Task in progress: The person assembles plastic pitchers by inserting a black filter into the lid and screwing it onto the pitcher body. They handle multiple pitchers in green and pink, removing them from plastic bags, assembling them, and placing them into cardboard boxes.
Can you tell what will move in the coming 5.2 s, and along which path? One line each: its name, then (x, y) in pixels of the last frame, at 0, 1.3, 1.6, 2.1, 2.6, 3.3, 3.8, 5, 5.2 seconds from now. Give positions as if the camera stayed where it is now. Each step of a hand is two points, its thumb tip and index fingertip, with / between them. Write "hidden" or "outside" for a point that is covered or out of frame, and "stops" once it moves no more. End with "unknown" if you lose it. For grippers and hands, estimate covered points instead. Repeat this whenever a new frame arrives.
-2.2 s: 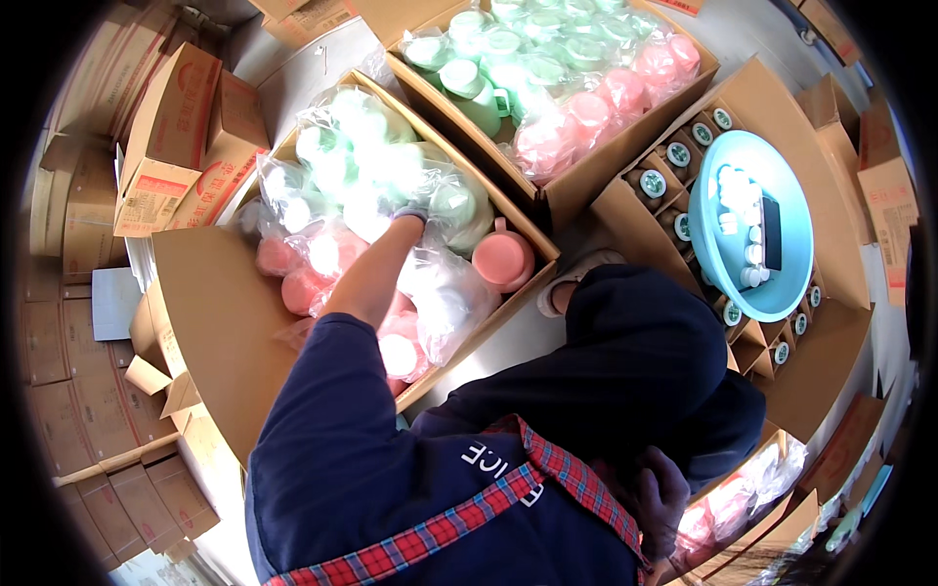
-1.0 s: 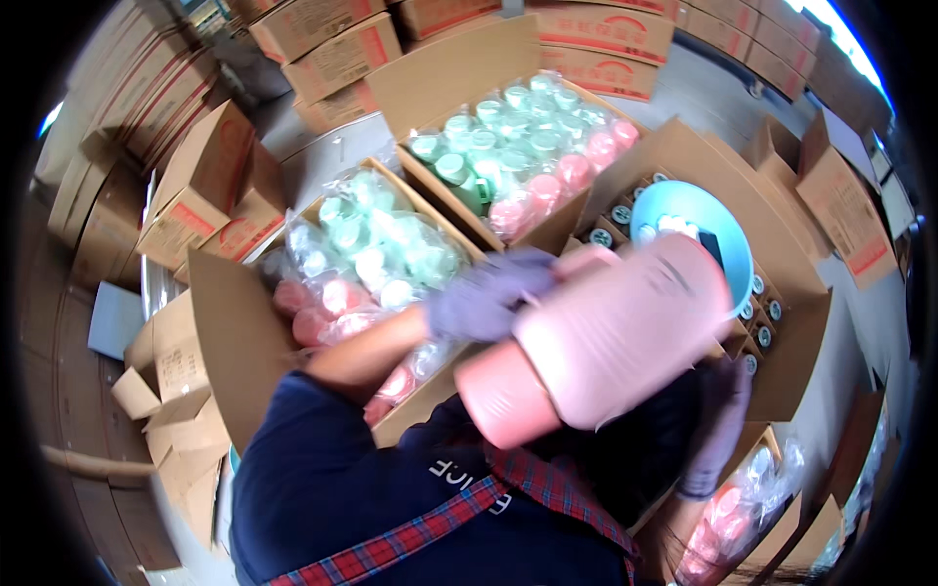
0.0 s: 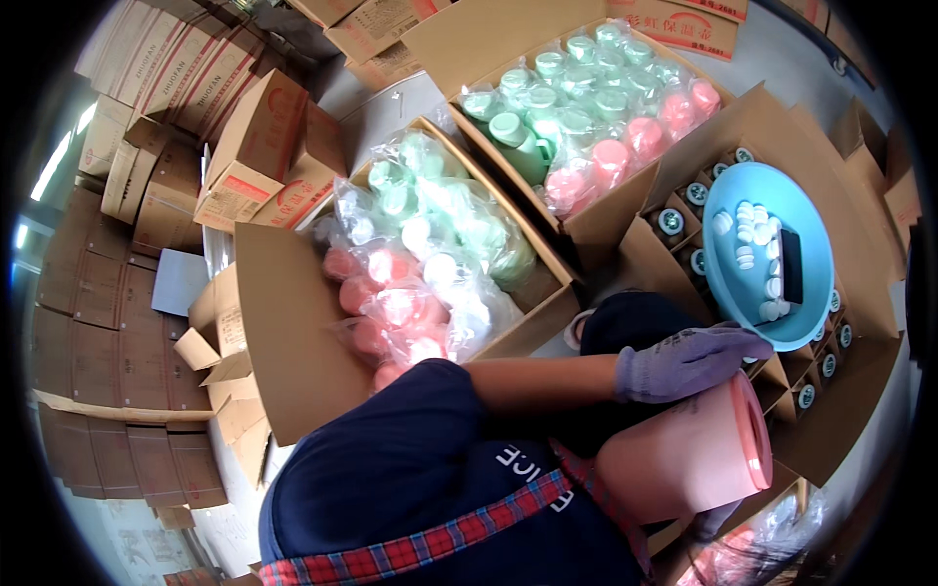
pink pitcher body: (677, 457) (692, 442) (692, 442) (692, 442) (692, 442) (655, 466) (649, 526) (680, 561) (673, 563)
pink cup-shaped lid: hidden hidden hidden hidden hidden hidden (614, 471) (585, 459) (585, 459)
pink base cap with black center: (752, 432) (773, 302) (772, 302) (732, 260) (722, 249) (708, 233) stops
silver glass liner: hidden (830, 409) (830, 409) (798, 389) (866, 389) (791, 528) hidden (662, 577) (651, 584)
left hand: (728, 367)/(761, 350) (773, 343)/(789, 292) (776, 326)/(791, 291) (737, 264)/(742, 212) (817, 380)/(874, 282) (622, 480)/(694, 348) (560, 539)/(671, 461) outside/(709, 581) outside
right hand: (750, 484)/(779, 444) (766, 344)/(798, 322) (796, 330)/(769, 333) (788, 383)/(805, 382) (823, 398)/(890, 388) (773, 482)/(827, 404) (645, 536)/(671, 514) (691, 578)/(728, 505) (693, 575)/(737, 499)

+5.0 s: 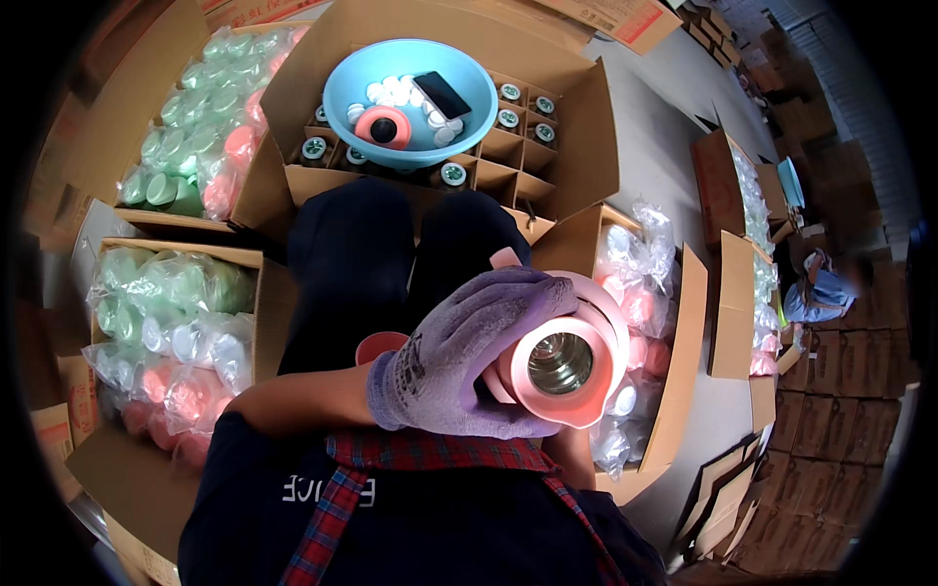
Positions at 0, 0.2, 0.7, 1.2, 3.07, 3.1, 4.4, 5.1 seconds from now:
pink pitcher body: (564, 344) (557, 348) (564, 353) (532, 333) (319, 206) (318, 209) (332, 206) (367, 219)
silver glass liner: (558, 362) (554, 370) (574, 387) (532, 358) (515, 164) (510, 158) (501, 170) (501, 170)
left hand: (546, 420)/(564, 287) (546, 427)/(581, 310) (573, 433)/(606, 346) (530, 429)/(559, 364) (205, 226)/(189, 158) (206, 223)/(192, 155) (307, 328)/(266, 181) (383, 266)/(343, 191)
right hand: (588, 343)/(556, 280) (579, 333)/(552, 264) (577, 332)/(546, 263) (569, 341)/(526, 279) (520, 188)/(524, 177) (513, 188)/(518, 178) (521, 172)/(524, 163) (459, 131)/(457, 130)

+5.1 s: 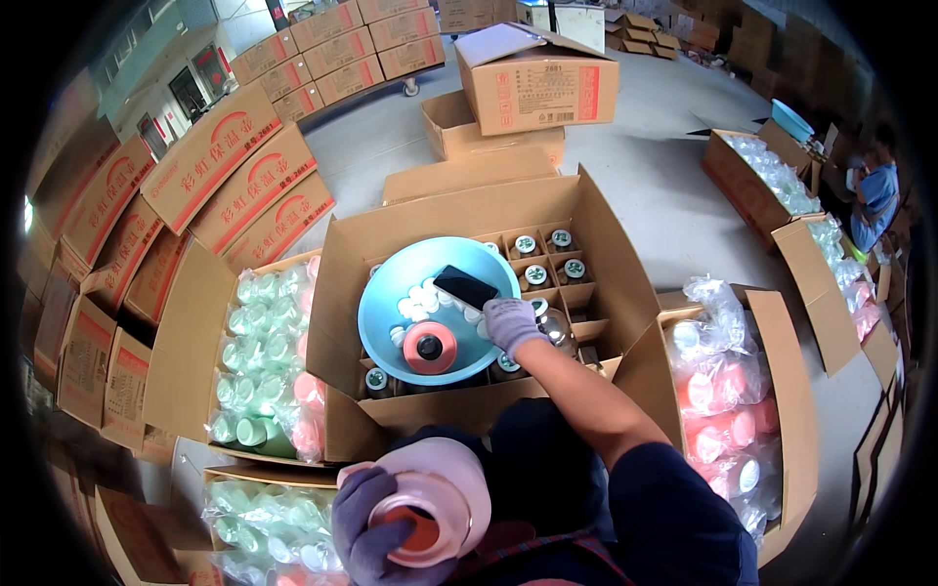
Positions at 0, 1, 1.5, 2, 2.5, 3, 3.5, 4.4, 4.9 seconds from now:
pink pitcher body: (425, 501) (524, 494) (522, 492) (528, 491) (534, 498) (539, 507) (557, 514) (443, 565) (451, 573)
small metal knife: hidden (627, 477) (620, 451) (615, 453) (616, 475) (621, 517) (690, 477) (630, 456) (497, 566)
left hand: (450, 533)/(393, 511) (583, 510)/(605, 454) (600, 500)/(613, 449) (604, 497)/(618, 446) (606, 500)/(621, 459) (612, 517)/(619, 488) (596, 535)/(602, 498) outside/(462, 530) outside/(489, 539)
right hand: (494, 319)/(492, 317) (661, 486)/(646, 466) (663, 480)/(639, 447) (661, 492)/(638, 455) (657, 515)/(641, 481) (662, 533)/(638, 517) (694, 487)/(688, 473) (643, 479)/(638, 456) (500, 581)/(465, 553)

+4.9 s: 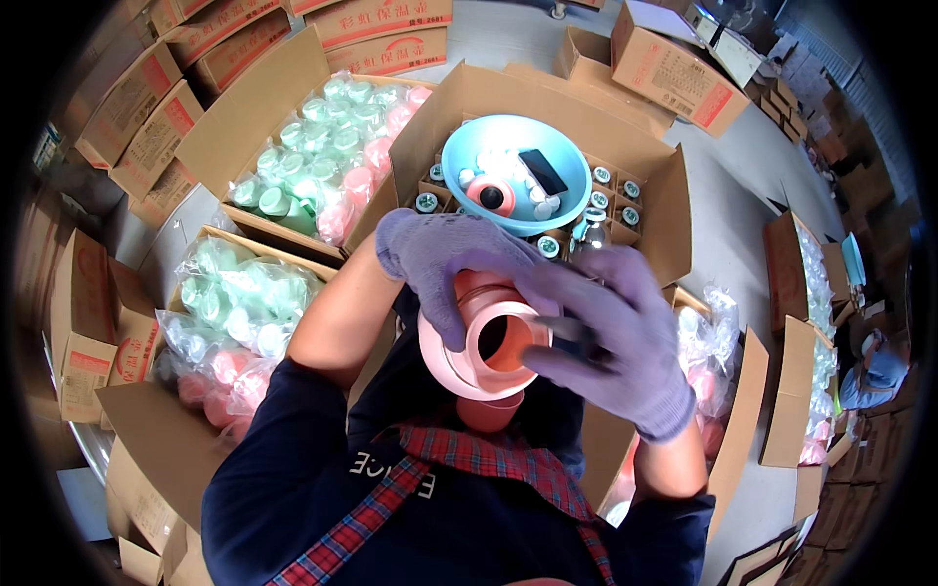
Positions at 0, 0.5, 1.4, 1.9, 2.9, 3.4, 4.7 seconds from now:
pink pitcher body: (484, 337) (496, 291) (499, 269) (503, 206) (378, 178) (520, 238) (622, 353)
silver glass liner: (591, 239) (591, 239) (591, 239) (591, 239) (612, 249) (596, 323) (623, 356)
small metal knife: (554, 324) (538, 248) (652, 242) (549, 183) (529, 206) stops
left hand: (453, 353)/(542, 310) (505, 351)/(491, 233) (500, 318)/(532, 218) (506, 292)/(508, 236) (289, 166)/(309, 132) (410, 187)/(428, 127) (608, 419)/(658, 304)
right hand: (538, 352)/(554, 277) (526, 275)/(521, 235) (652, 269)/(644, 244) (566, 201)/(559, 186) (592, 275)/(642, 250) (559, 368)/(633, 283) (611, 357)/(588, 309)

